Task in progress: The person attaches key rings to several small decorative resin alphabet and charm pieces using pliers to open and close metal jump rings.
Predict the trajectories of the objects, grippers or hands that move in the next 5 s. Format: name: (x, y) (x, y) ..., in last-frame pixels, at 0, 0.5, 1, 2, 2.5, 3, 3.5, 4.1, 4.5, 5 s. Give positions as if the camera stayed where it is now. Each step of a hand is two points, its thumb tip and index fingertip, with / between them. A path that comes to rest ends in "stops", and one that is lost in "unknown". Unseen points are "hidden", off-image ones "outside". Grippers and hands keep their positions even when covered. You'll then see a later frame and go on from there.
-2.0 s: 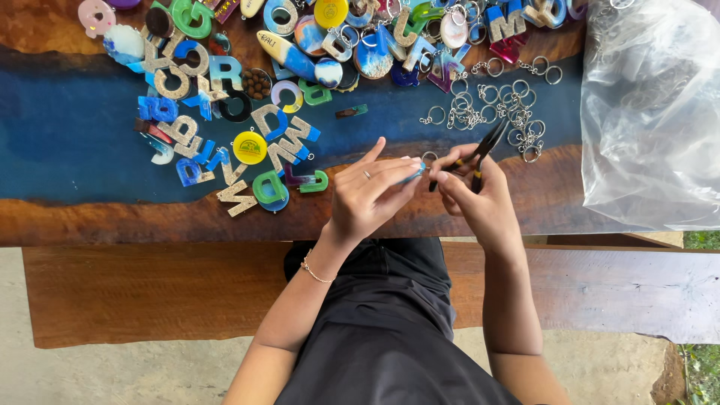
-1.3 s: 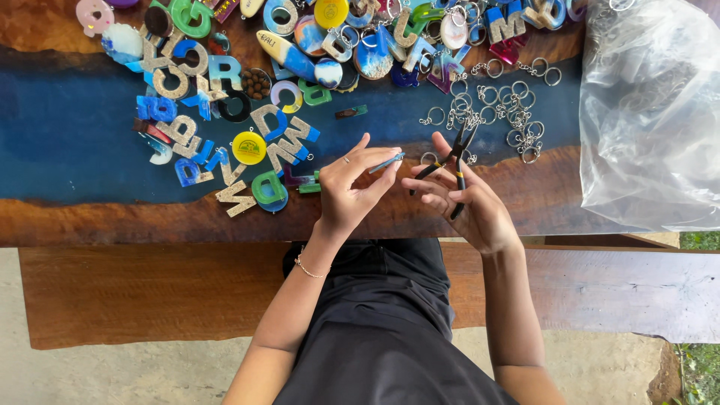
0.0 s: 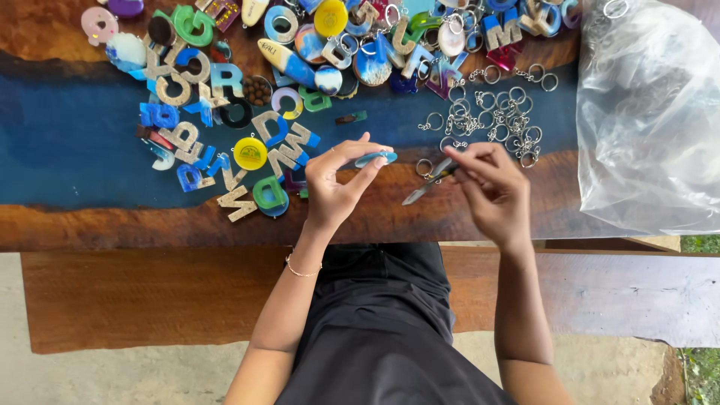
needle-nose pliers: (434, 180) (428, 160) (439, 151) (438, 154) (436, 156) (435, 154) (434, 155) (468, 151) (434, 171) (434, 179)
round blue resin charm: (376, 159) (368, 157) (379, 145) (386, 145) (386, 150) (385, 151) (384, 151) (390, 157) (396, 164) (399, 165)
left hand: (387, 157)/(388, 153) (377, 155)/(375, 149) (390, 144)/(389, 137) (403, 146)/(401, 140) (404, 152)/(403, 145) (404, 153)/(403, 146) (404, 154)/(404, 147) (408, 156)/(406, 151) (411, 159)/(409, 158) (411, 159)/(410, 160)
right hand: (456, 169)/(453, 149) (447, 184)/(444, 170) (446, 169)/(454, 162) (444, 168)/(441, 171) (440, 168)/(442, 171) (438, 165)/(442, 171) (437, 167)/(439, 170) (437, 173)/(467, 196) (452, 182)/(442, 207) (438, 196)/(439, 209)

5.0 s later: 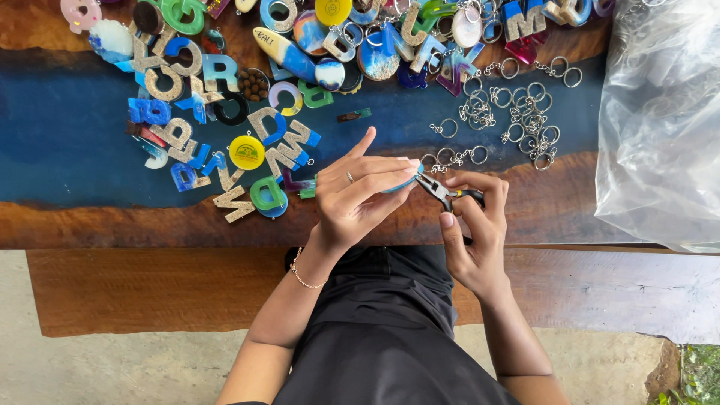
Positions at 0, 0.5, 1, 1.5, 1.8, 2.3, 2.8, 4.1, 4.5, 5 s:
needle-nose pliers: (443, 195) (444, 198) (477, 204) (463, 207) (522, 187) (552, 189) (555, 189) outside (460, 78) (533, 197)
round blue resin charm: (405, 181) (409, 180) (411, 180) (414, 187) (406, 201) (419, 197) (421, 179) outside outside outside
blue and gold resin letter X: (198, 101) (198, 101) (198, 101) (198, 101) (198, 101) (198, 101) (198, 101) (198, 101) (198, 101) (256, 136)
metal key ring with chain: hidden hidden hidden hidden (459, 187) (478, 190) (479, 181) hidden hidden hidden
left hand: (419, 174)/(417, 177) (421, 178)/(422, 180) (422, 179)/(421, 179) (428, 190)/(425, 179) (423, 207)/(424, 193) (419, 211)/(423, 209) (409, 199)/(401, 153) outside outside/(509, 394) (205, 133)/(178, 104)
right hand: (446, 212)/(447, 223) (445, 214)/(451, 226) (479, 224)/(465, 235) (419, 193)/(460, 231) (461, 179)/(496, 226) (494, 174)/(516, 227) (496, 173)/(518, 227) outside (436, 99)/(430, 111) (528, 203)/(512, 204)

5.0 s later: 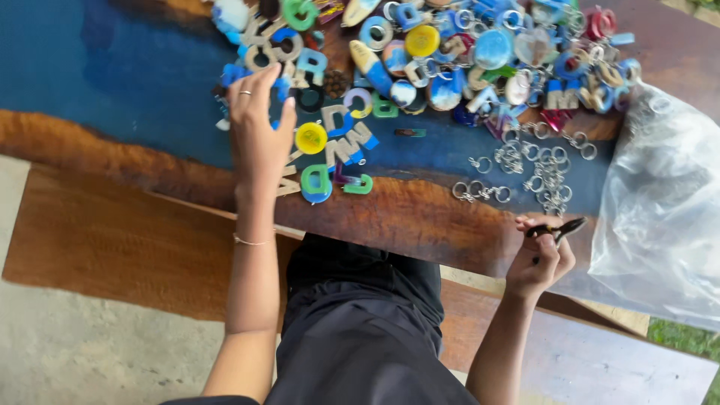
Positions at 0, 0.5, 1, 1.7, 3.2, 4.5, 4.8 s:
needle-nose pliers: (551, 232) (632, 237) (624, 210) (654, 214) (557, 197) (538, 188) (504, 203)
blue and gold resin letter X: (323, 120) (373, 166) (432, 189) (439, 180) (449, 181) stops
metal key ring with chain: hidden hidden hidden (600, 202) (491, 202) (464, 169) (464, 180)
left hand: (291, 104)/(284, 72) (385, 170)/(404, 149) (431, 185)/(446, 193) (427, 197)/(452, 205) (484, 219)/(481, 184) (460, 167)/(462, 169) (459, 177)/(460, 175)
right hand: (546, 236)/(531, 235) (601, 228)/(590, 243) (588, 203)/(594, 229) (611, 204)/(610, 216) (517, 191)/(525, 205) (547, 201)/(525, 231) (511, 211)/(506, 233)

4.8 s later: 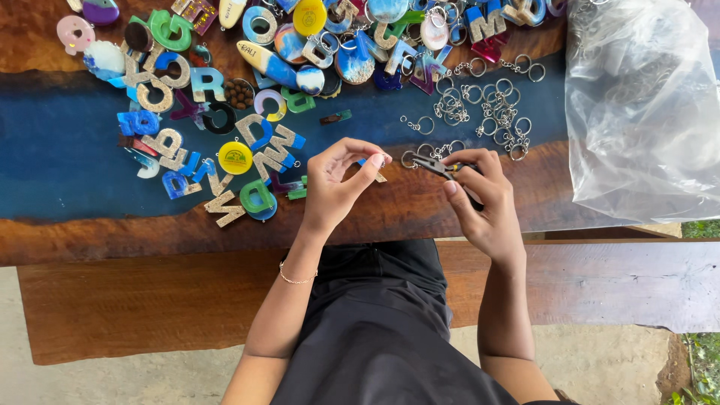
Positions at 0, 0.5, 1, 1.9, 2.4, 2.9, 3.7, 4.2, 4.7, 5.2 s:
needle-nose pliers: (442, 170) (432, 173) (429, 174) (450, 173) (436, 191) (435, 195) (422, 148) (424, 152) (422, 158) (422, 160)
blue and gold resin letter X: (372, 169) (372, 169) (372, 169) (371, 159) (381, 184) (386, 198) (386, 147) (391, 133) (399, 141) (404, 147)
metal key ring with chain: (390, 160) (396, 162) (395, 165) (404, 169) (400, 185) (403, 190) (391, 136) (395, 141) (394, 148) (395, 151)
left hand: (384, 158)/(385, 156) (391, 165)/(391, 163) (389, 168)/(391, 164) (380, 173)/(365, 141) (373, 195)/(368, 138) (381, 210)/(378, 149) (386, 138)/(388, 131) (388, 140)/(391, 141) (387, 147)/(389, 151) (388, 148)/(392, 150)
right hand: (450, 177)/(454, 200) (435, 180)/(446, 198) (432, 180)/(445, 196) (455, 181)/(466, 199) (445, 196)/(459, 214) (443, 199)/(459, 219) (423, 155)/(435, 170) (427, 159)/(439, 175) (420, 168)/(439, 180) (418, 171)/(437, 185)

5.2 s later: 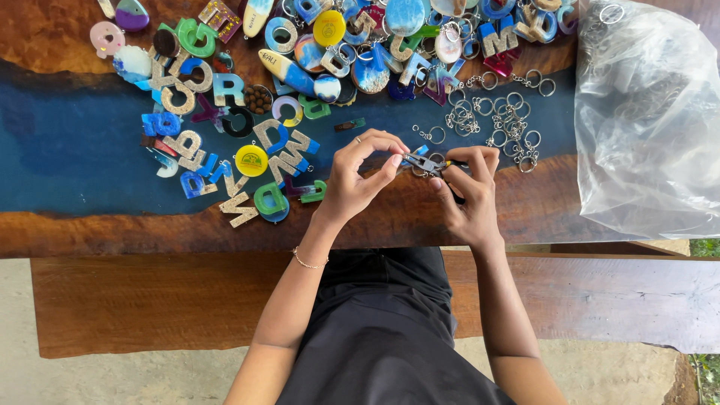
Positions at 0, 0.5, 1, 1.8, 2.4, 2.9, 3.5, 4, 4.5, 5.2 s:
needle-nose pliers: (434, 168) (433, 167) (479, 141) (474, 138) (459, 137) (471, 144) (462, 148) (467, 151) stops
blue and gold resin letter X: (417, 154) (419, 155) (393, 137) (352, 108) stops
metal key ring with chain: (407, 159) (408, 159) hidden hidden (371, 104) stops
metal key ring with chain: hidden hidden hidden (434, 135) (434, 141) (430, 157) stops
left hand: (401, 155)/(405, 157) (402, 157)/(404, 158) (347, 75)/(346, 77) (415, 124)/(411, 126) (421, 134)/(418, 135) (421, 156)/(420, 156) (421, 160)/(421, 161) (421, 160)/(423, 160) (420, 160)/(422, 160) (416, 157)/(420, 156)
right hand: (430, 178)/(448, 193) (435, 175)/(448, 191) (483, 155)/(479, 180) (447, 148)/(474, 175) (441, 139)/(465, 166) (440, 152)/(478, 187) (436, 150)/(473, 188) (436, 157)/(476, 191) stops

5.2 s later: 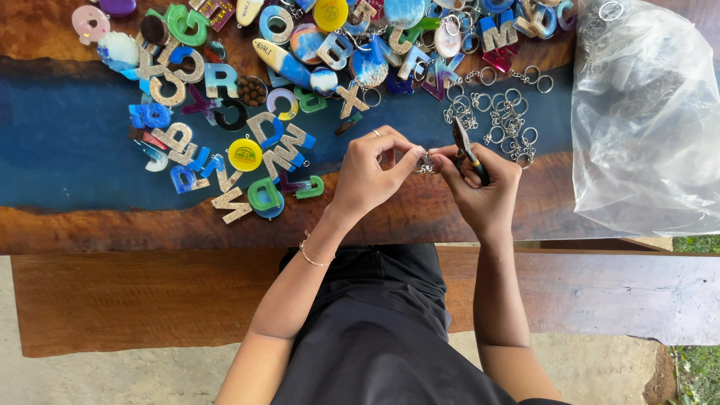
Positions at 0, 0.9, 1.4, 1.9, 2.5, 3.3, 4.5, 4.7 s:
needle-nose pliers: (466, 149) (466, 142) (487, 137) (482, 135) (484, 137) (467, 146) (449, 157) (448, 166)
round yellow resin charm: (245, 154) (245, 154) (245, 154) (245, 154) (245, 154) (245, 154) (247, 137) (307, 157)
metal key ring with chain: (429, 156) (424, 158) (431, 158) (430, 158) (431, 159) (423, 157) (413, 164) (400, 183)
left hand: (416, 151)/(421, 151) (419, 151)/(421, 153) (417, 156)/(417, 158) (420, 160)/(422, 162) (417, 158)/(420, 160) (417, 151)/(420, 153) (252, 141)/(240, 133) (306, 157)/(308, 136)
right hand: (435, 156)/(475, 190) (426, 157)/(442, 167) (434, 148)/(476, 185) (430, 146)/(474, 186) (433, 147)/(473, 186) (426, 158)/(460, 191) (413, 172)/(433, 185) (407, 183)/(435, 201)

